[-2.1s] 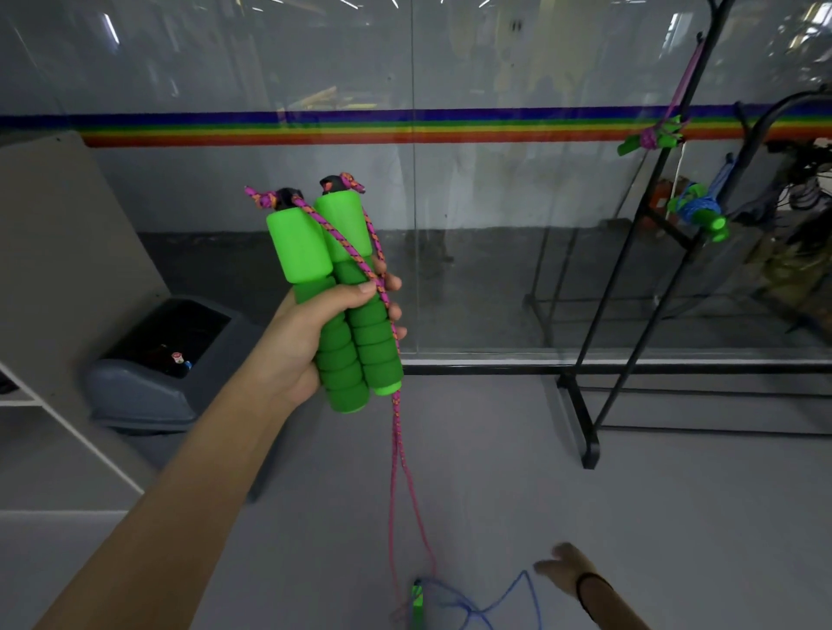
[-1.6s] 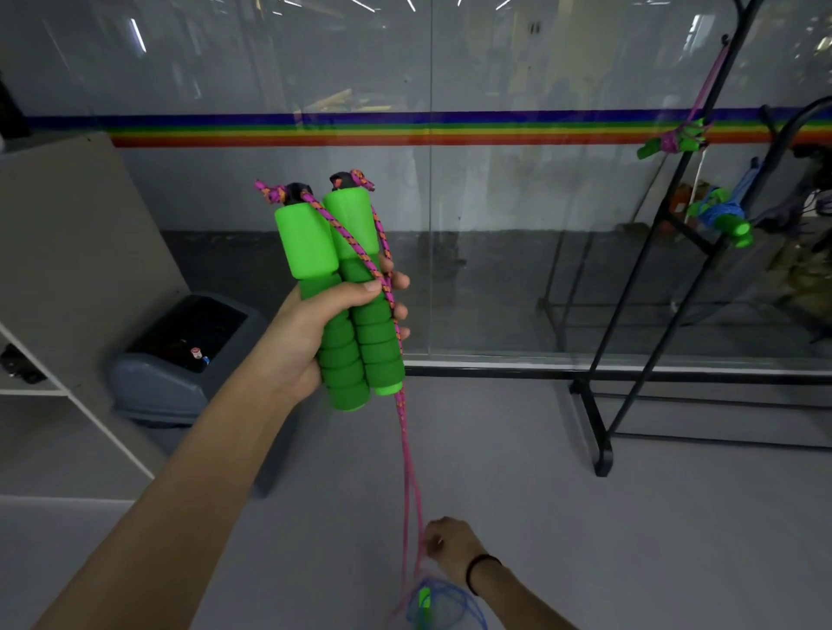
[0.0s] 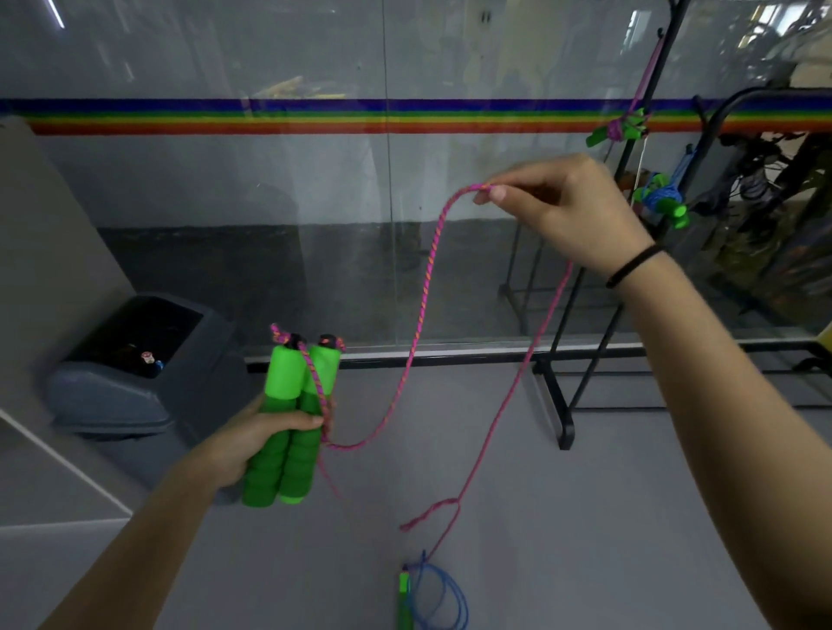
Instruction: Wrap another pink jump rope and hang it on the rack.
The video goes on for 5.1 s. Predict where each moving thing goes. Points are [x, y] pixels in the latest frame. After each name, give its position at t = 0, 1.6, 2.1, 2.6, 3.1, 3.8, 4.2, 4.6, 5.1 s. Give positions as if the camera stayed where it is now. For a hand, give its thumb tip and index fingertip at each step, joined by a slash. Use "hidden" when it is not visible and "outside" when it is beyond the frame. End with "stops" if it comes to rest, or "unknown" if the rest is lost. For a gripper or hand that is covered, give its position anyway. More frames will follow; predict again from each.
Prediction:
pink jump rope with green handles: [294, 418] [318, 498] [436, 512] [438, 466] [431, 473] [423, 481] [438, 500] [436, 445] [433, 461]
left hand: [323, 436]/[328, 409] [331, 495]/[308, 461] [462, 442]/[469, 451] [448, 387]/[448, 411] [442, 338]/[455, 341] [465, 459]/[456, 502] [421, 364]/[425, 390] [466, 392]/[471, 400] [437, 452]/[462, 413]
right hand: [489, 189]/[475, 191] [514, 248]/[514, 262] [462, 14]/[447, 25] [480, 215]/[480, 220] [407, 419]/[414, 453] [424, 313]/[419, 322] [452, 453]/[408, 491] [416, 414]/[408, 411] [400, 242]/[383, 235]

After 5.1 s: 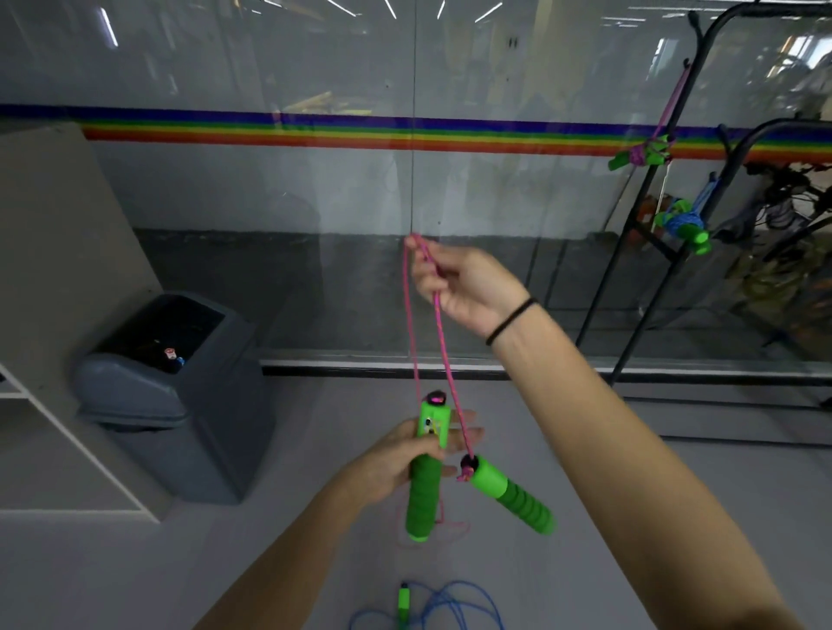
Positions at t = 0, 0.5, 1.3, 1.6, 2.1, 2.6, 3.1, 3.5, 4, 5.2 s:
pink jump rope with green handles: [445, 468] [446, 469] [430, 479] [433, 472] [432, 381] [425, 417] [418, 328] [427, 374] [430, 326] [399, 312]
left hand: [448, 461]/[474, 424] [476, 457]/[497, 439] [468, 445]/[491, 451] [464, 434]/[509, 462] [436, 441]/[453, 429] [382, 431]/[390, 425] [411, 384]/[399, 389] [386, 390]/[390, 375] [420, 383]/[408, 380] [404, 363]/[392, 354]
right hand: [424, 255]/[408, 248] [503, 185]/[502, 181] [436, 403]/[421, 389] [438, 381]/[433, 382] [523, 337]/[473, 368] [448, 403]/[442, 397] [457, 381]/[461, 414] [451, 375]/[442, 364] [449, 369]/[445, 390] [447, 382]/[447, 402]

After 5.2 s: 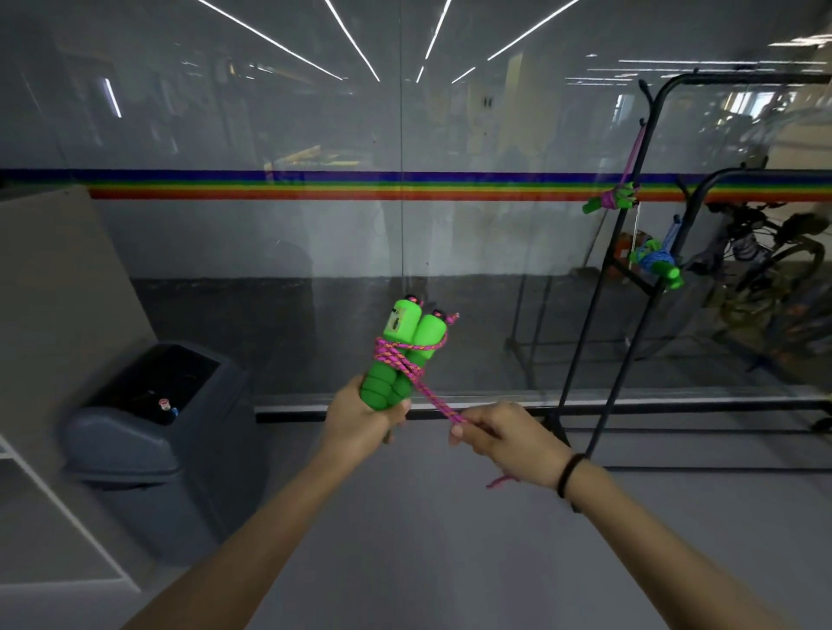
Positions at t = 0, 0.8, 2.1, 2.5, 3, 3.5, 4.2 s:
pink jump rope with green handles: [402, 356] [442, 382] [403, 365] [443, 464] [421, 391] [425, 401] [416, 376]
left hand: [407, 404]/[396, 396] [440, 437]/[428, 428] [418, 403]/[398, 392] [398, 491]/[401, 478] [446, 454]/[444, 433] [446, 429]/[426, 416] [444, 405]/[429, 383]
right hand: [450, 420]/[451, 441] [462, 465]/[493, 464] [466, 424]/[463, 431] [460, 424]/[456, 411] [440, 395]/[451, 419] [456, 393]/[464, 409] [510, 372]/[511, 379]

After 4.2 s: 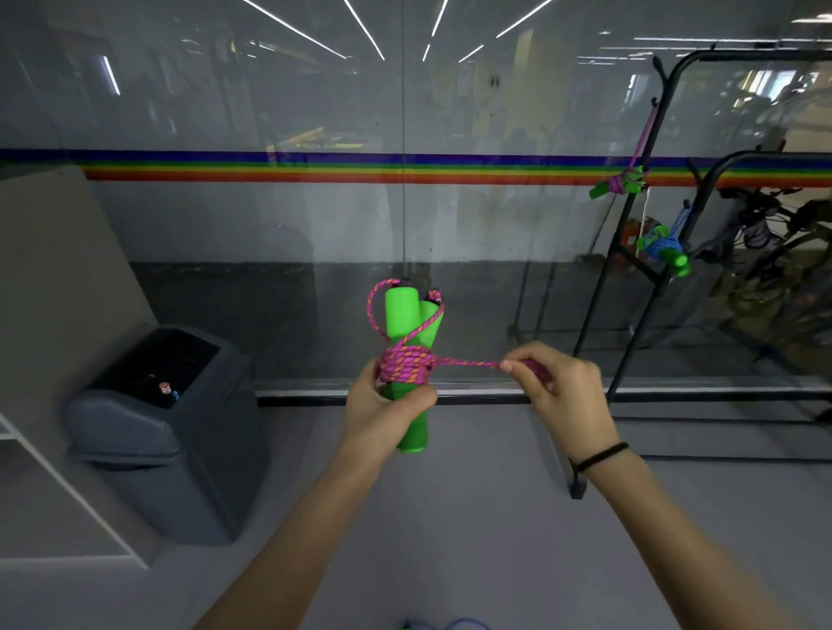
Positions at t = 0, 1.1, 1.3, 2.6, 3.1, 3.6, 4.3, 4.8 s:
pink jump rope with green handles: [408, 364] [428, 352] [427, 356] [400, 394] [395, 389] hidden hidden hidden
left hand: [436, 394]/[421, 371] [472, 400]/[459, 373] [466, 406]/[456, 380] [422, 443]/[422, 428] [426, 438]/[417, 418] unknown
right hand: [505, 361]/[506, 368] [457, 363]/[455, 358] [447, 368]/[448, 340] [413, 403]/[422, 393] [423, 395]/[436, 392] unknown

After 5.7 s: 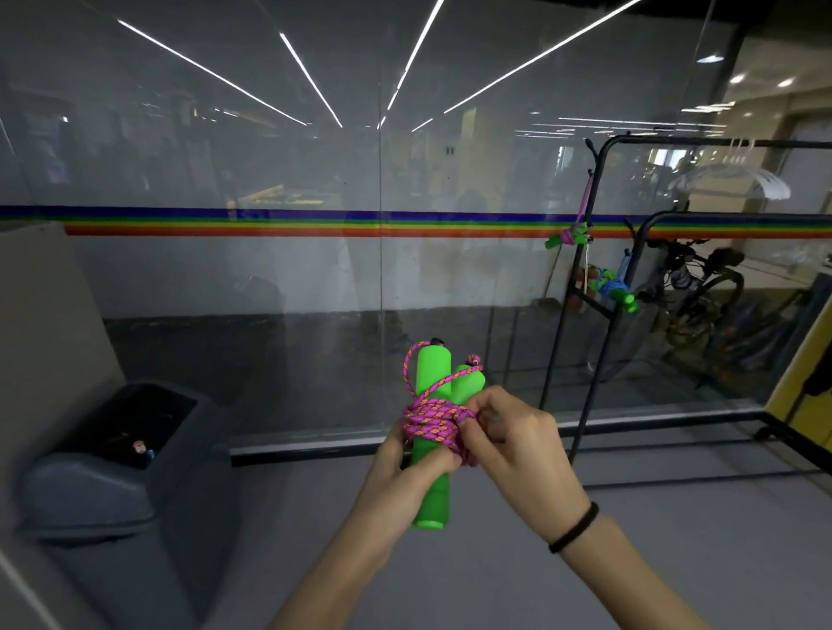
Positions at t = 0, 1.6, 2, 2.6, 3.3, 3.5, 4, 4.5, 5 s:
pink jump rope with green handles: [437, 423] [576, 375] [542, 373] [493, 351] [474, 349] [463, 342] [479, 342] [468, 342] [459, 352]
right hand: [458, 419]/[464, 423] [597, 366]/[587, 364] [557, 366]/[570, 369] [513, 341]/[506, 337] [492, 345]/[489, 337] [486, 350]/[483, 338] [505, 339]/[506, 343] [487, 341]/[491, 338] [478, 351]/[480, 355]

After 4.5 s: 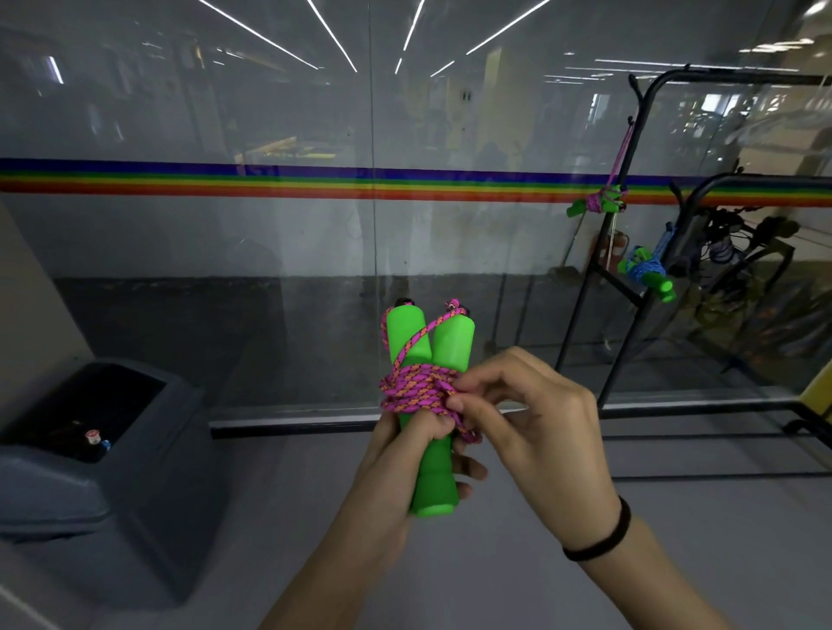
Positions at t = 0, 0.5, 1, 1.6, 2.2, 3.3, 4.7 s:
pink jump rope with green handles: [422, 392] [412, 401] [403, 415] [412, 446] [421, 455] [603, 261] [636, 251]
left hand: [462, 434]/[464, 409] [450, 437]/[451, 409] [419, 462]/[423, 455] [445, 493]/[445, 461] [452, 476]/[443, 432] [617, 230]/[621, 230] [654, 226]/[657, 221]
right hand: [449, 396]/[457, 392] [439, 406]/[442, 410] [536, 338]/[508, 359] [427, 348]/[433, 367] [434, 337]/[435, 355] [629, 228]/[636, 234] [679, 223]/[689, 218]

